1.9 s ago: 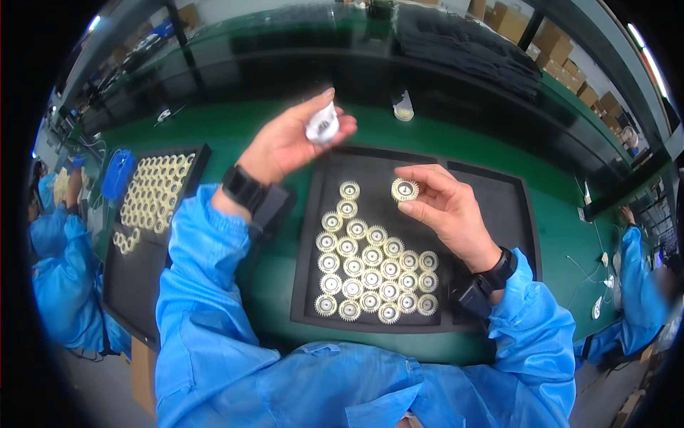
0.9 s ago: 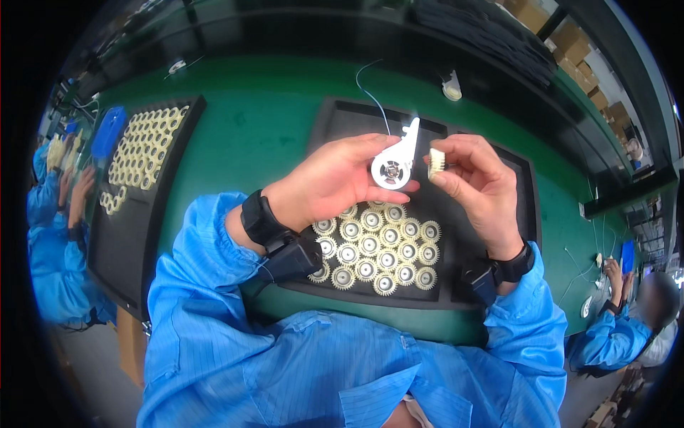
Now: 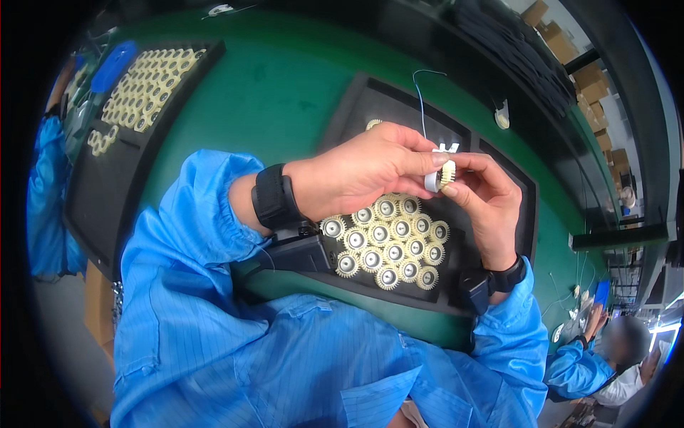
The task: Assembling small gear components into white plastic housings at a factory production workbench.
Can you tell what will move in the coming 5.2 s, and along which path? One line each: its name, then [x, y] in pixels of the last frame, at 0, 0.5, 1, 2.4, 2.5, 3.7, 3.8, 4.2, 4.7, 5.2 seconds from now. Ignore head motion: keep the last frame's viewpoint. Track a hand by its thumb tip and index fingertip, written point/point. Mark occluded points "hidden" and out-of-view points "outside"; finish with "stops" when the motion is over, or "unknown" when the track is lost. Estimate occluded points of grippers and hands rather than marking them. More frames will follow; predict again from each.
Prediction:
white plastic housing with wire: [434, 178] [460, 150] [404, 32] [520, 130] stops
cream gear: [447, 174] [453, 161] [401, 38] [518, 134] stops
white plastic housing with wire: [219, 11] [219, 11] [219, 11] outside outside [491, 158] [490, 160] [463, 169] [453, 171] [445, 181]
cream gear: [487, 213] [487, 213] [488, 213] [451, 176] [456, 173] [463, 161] [461, 163] [454, 167] [459, 170] [449, 182]
left hand: [441, 152]/[447, 160] [452, 143]/[465, 144] [375, 49]/[377, 50] [296, 24]/[292, 18] [312, 17]/[310, 17] [434, 122]/[449, 133] [436, 124]/[451, 135] [445, 142]/[447, 149] [459, 135]/[453, 162] [451, 155]/[446, 166]
right hand: [444, 188]/[452, 159] [487, 185]/[505, 149] [486, 225]/[492, 205] [447, 181]/[451, 161] [454, 178]/[452, 165] [463, 175]/[474, 144] [460, 177]/[471, 145] [453, 185]/[459, 152] [459, 183]/[459, 153] [444, 200]/[458, 166]

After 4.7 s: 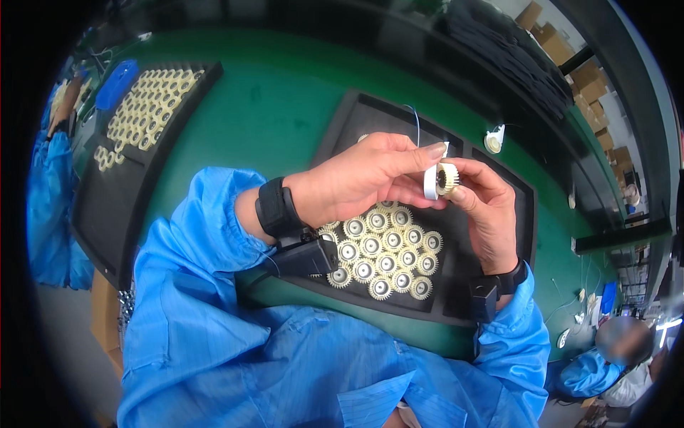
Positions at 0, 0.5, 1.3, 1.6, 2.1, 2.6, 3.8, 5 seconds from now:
white plastic housing with wire: [432, 180] [427, 190] [356, 40] [348, 56] [397, 63] [460, 81] stops
cream gear: [448, 179] [437, 190] [355, 43] [342, 54] [398, 64] [465, 86] stops
cream gear: [369, 145] [369, 145] [369, 145] [369, 145] [369, 145] [369, 145] [383, 140] [438, 183]
left hand: [441, 144]/[440, 171] [435, 164]/[432, 175] [340, 35]/[343, 39] [320, 44]/[312, 45] [379, 101]/[387, 100] [371, 19]/[373, 23] [376, 151]/[365, 127] [244, 37]/[233, 31]
right hand: [447, 191]/[446, 161] [432, 209]/[445, 175] [412, 209]/[411, 184] [413, 208]/[414, 186] [411, 208]/[413, 186] [408, 208]/[408, 187] [413, 202]/[418, 172] [430, 197]/[437, 174]

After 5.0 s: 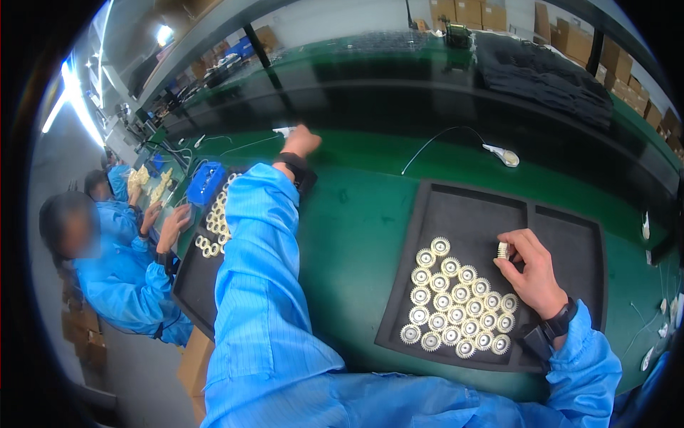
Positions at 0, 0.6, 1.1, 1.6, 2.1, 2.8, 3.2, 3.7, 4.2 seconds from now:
white plastic housing with wire: [284, 132] [319, 122] [349, 116] [512, 261] [510, 275] [477, 278] [504, 235] [426, 141] [504, 154]
cream gear: [502, 250] [496, 245] [501, 245] [524, 248] [515, 256] [487, 271] [496, 227] [423, 144] [504, 158]
left hand: [314, 140]/[302, 134] [316, 131]/[296, 120] [355, 123]/[351, 113] [495, 250]/[497, 220] [484, 218]/[505, 234] [495, 234]/[505, 252] [475, 180]/[496, 190] [412, 130]/[418, 135] [436, 223]/[439, 203]
right hand: [500, 262]/[502, 241] [504, 265]/[506, 241] [501, 266]/[505, 242] [518, 248]/[514, 217] [510, 255]/[508, 224] [498, 271]/[503, 248] [514, 249]/[521, 218] [472, 300]/[466, 271] [482, 270]/[480, 246]

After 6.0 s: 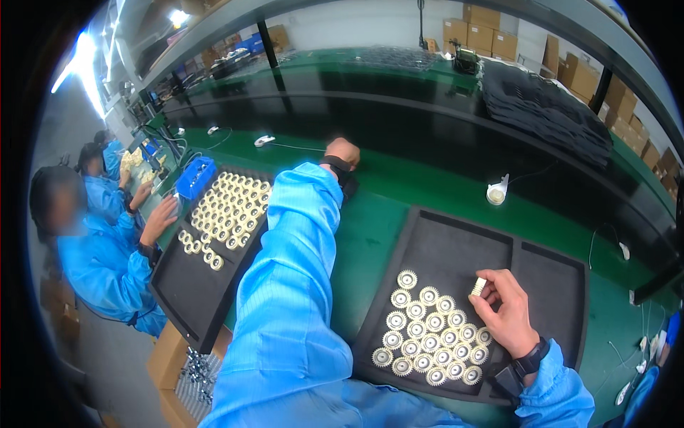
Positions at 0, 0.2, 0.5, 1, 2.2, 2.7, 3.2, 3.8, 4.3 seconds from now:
white plastic housing with wire: [263, 140] [327, 144] [344, 153] [365, 164] [469, 317] [482, 273] [421, 178] [509, 216] [509, 216]
cream gear: [479, 287] [486, 289] [485, 285] [486, 287] [485, 298] [481, 272] [416, 180] [507, 219] [507, 219]
cream gear: [429, 295] [429, 295] [429, 295] [429, 295] [429, 295] [429, 295] [429, 295] [433, 295] [494, 305]
left hand: [355, 157]/[353, 157] [423, 171]/[424, 165] [364, 152]/[363, 136] [351, 175]/[353, 159] [483, 271]/[492, 276] [480, 237]/[493, 240] [408, 163]/[407, 171] [420, 294]/[435, 280] [477, 289]/[483, 278]
right hand: [476, 300]/[482, 277] [481, 300]/[487, 278] [479, 299]/[486, 276] [477, 298]/[483, 275] [486, 301]/[491, 275] [489, 293]/[504, 267] [471, 307]/[474, 288] [472, 300]/[473, 286] [473, 310]/[483, 279]

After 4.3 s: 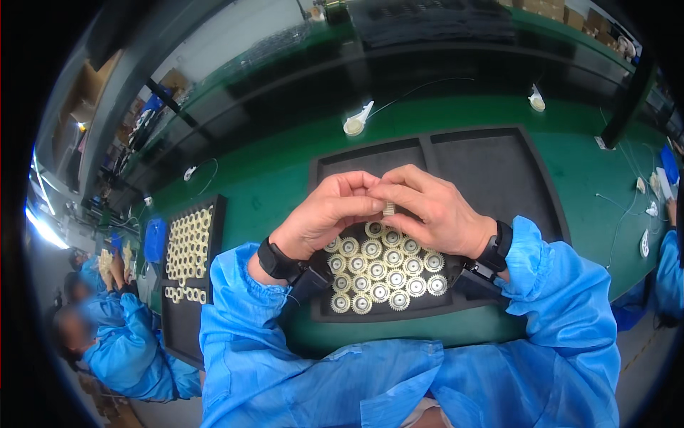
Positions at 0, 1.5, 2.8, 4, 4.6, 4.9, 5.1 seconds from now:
white plastic housing with wire: [189, 173] [189, 173] [260, 139] [303, 224] [323, 226] [321, 234] [323, 236]
cream gear: [389, 207] [396, 205] [394, 202] [393, 184] [391, 197] [394, 199] [397, 200]
left hand: [379, 201]/[386, 188] [291, 137]/[282, 135] [269, 154]/[267, 143] [355, 178]/[392, 180] [366, 183]/[399, 188] stops
right hand: [391, 222]/[375, 189] [406, 219]/[401, 192] [400, 219]/[394, 192] [401, 195]/[387, 168] [401, 206]/[388, 183] [404, 212]/[391, 185] [406, 213]/[392, 187]

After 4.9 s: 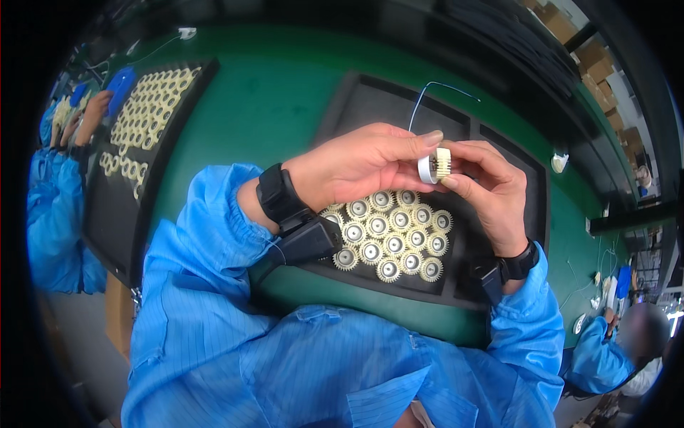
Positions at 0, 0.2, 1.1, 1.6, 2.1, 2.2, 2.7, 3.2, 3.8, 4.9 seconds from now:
white plastic housing with wire: [427, 168] [418, 170] [423, 156] [409, 161] [419, 166] [418, 164] [391, 21] [382, 35] stops
cream gear: [442, 163] [444, 166] [438, 163] [442, 154] [443, 157] [443, 154] [380, 24] [374, 52] stops
white plastic housing with wire: [187, 33] [187, 33] [187, 33] [187, 33] [187, 33] [187, 33] [187, 33] [187, 33] hidden [459, 147]
cream gear: [407, 197] [407, 197] [407, 197] [407, 197] [407, 197] [407, 197] [407, 197] [407, 200] [412, 215] [459, 156]
left hand: [434, 130]/[450, 155] [434, 133]/[449, 155] [440, 140]/[447, 157] [428, 125]/[447, 146] [440, 133]/[454, 146] [437, 129]/[453, 142] [387, 26]/[383, 22] [306, 13]/[276, 19] [278, 30]/[269, 31] [427, 112]/[447, 136]
right hand: [446, 181]/[447, 147] [445, 183]/[446, 150] [440, 177]/[445, 148] [441, 171]/[443, 139] [442, 176]/[448, 142] [445, 171]/[453, 136] [412, 197]/[420, 177] [410, 210]/[418, 191] [415, 231]/[411, 207] [462, 169]/[455, 136]

